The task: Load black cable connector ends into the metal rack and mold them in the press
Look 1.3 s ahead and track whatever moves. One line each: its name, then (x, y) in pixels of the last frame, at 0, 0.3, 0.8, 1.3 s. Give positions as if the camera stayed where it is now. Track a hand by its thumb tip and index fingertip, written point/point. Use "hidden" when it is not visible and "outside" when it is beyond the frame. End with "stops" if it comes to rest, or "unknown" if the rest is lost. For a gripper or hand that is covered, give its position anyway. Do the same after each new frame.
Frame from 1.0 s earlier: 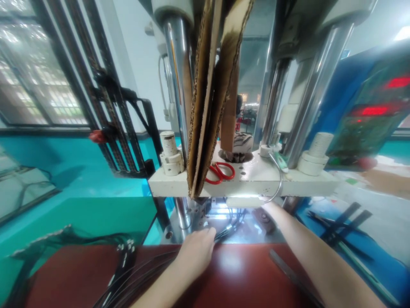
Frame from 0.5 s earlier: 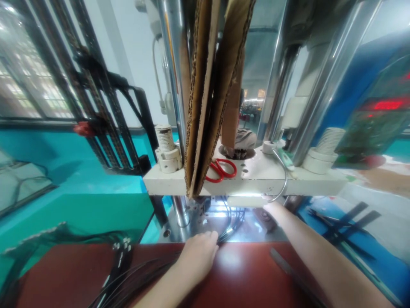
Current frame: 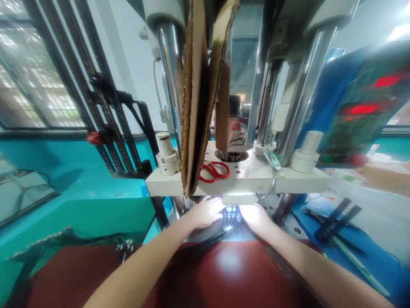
left hand: (221, 215)/(227, 208) (211, 211)/(224, 204) (241, 212)/(241, 202) (244, 208)/(241, 199)
right hand: (243, 209)/(236, 207) (253, 211)/(242, 205) (248, 214)/(239, 205) (244, 209)/(237, 202)

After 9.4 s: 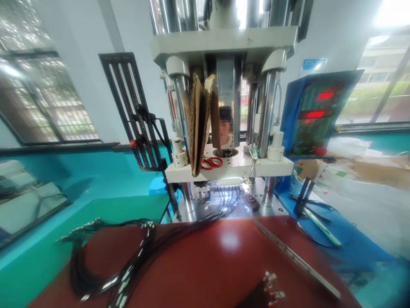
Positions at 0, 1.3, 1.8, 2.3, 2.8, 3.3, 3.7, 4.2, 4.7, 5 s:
long metal connector rack: (294, 257) (294, 257) (294, 257) (294, 257) (294, 257) (294, 257) (294, 257) (282, 269) (258, 263) (257, 263)
black cable bundle with silver connectors: (255, 298) (255, 298) (255, 298) (255, 298) outside outside outside outside outside outside

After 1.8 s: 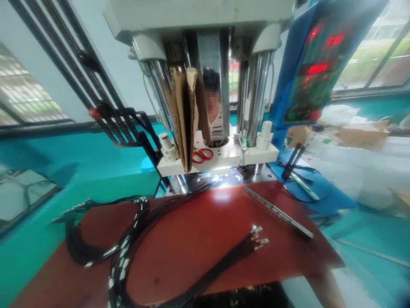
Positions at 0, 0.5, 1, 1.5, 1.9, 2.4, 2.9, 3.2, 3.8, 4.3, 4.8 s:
long metal connector rack: (277, 211) (277, 211) (277, 211) (277, 211) (277, 211) (268, 223) (248, 221) (247, 221) (242, 221) (247, 220) (246, 220)
black cable bundle with silver connectors: (227, 261) (227, 261) (248, 307) outside (261, 305) (240, 290) (236, 283) (234, 284) (234, 281) (227, 277) (222, 268)
right hand: (303, 263)/(302, 260) (304, 261)/(303, 253) outside/(315, 282) (260, 234)/(243, 218) (273, 221)/(262, 208) (277, 238)/(277, 239) (258, 231)/(248, 222) (256, 233)/(247, 221) (254, 235)/(245, 223) (256, 233)/(249, 222) (256, 233)/(248, 222)

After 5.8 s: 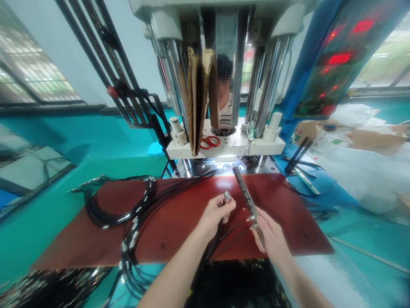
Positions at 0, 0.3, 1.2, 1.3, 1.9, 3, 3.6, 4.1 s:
long metal connector rack: (249, 204) (247, 206) (244, 207) (247, 206) (244, 207) (241, 209) (242, 210) (239, 208)
left hand: (235, 203)/(233, 203) (240, 210)/(234, 213) (239, 208)/(236, 214) (232, 202)/(233, 210) (236, 204)/(234, 211) (241, 209)/(232, 215) (235, 203)/(228, 211) (230, 201)/(228, 209)
right hand: (256, 214)/(250, 207) (255, 216)/(248, 209) (253, 215)/(246, 208) (255, 215)/(248, 208) (254, 216)/(246, 209) (249, 219)/(242, 210) stops

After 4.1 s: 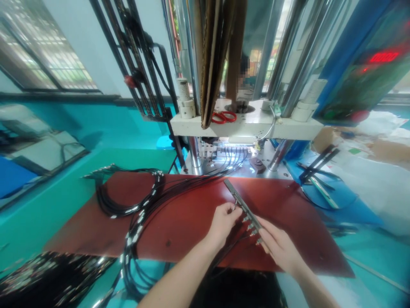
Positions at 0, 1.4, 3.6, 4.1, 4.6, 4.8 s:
black cable bundle: (171, 188) (171, 188) (182, 187) (183, 186) (223, 191) (238, 201)
long metal connector rack: (232, 147) (232, 147) hidden hidden hidden (237, 163)
long metal connector rack: (249, 214) (253, 219) (257, 221) stops
left hand: (241, 206)/(237, 214) (220, 196)/(223, 204) (221, 180)/(219, 179) (218, 179)/(219, 178) (225, 197)/(225, 194) (240, 195)/(240, 200)

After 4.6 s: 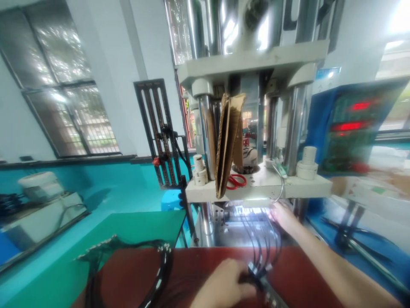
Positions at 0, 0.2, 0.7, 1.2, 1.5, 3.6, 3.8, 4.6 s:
black cable bundle: (247, 278) (271, 301) outside outside outside hidden hidden hidden
long metal connector rack: hidden (254, 228) (275, 246) (340, 284) outside outside stops
left hand: (251, 289)/(249, 282) (271, 289)/(272, 295) outside outside outside unknown

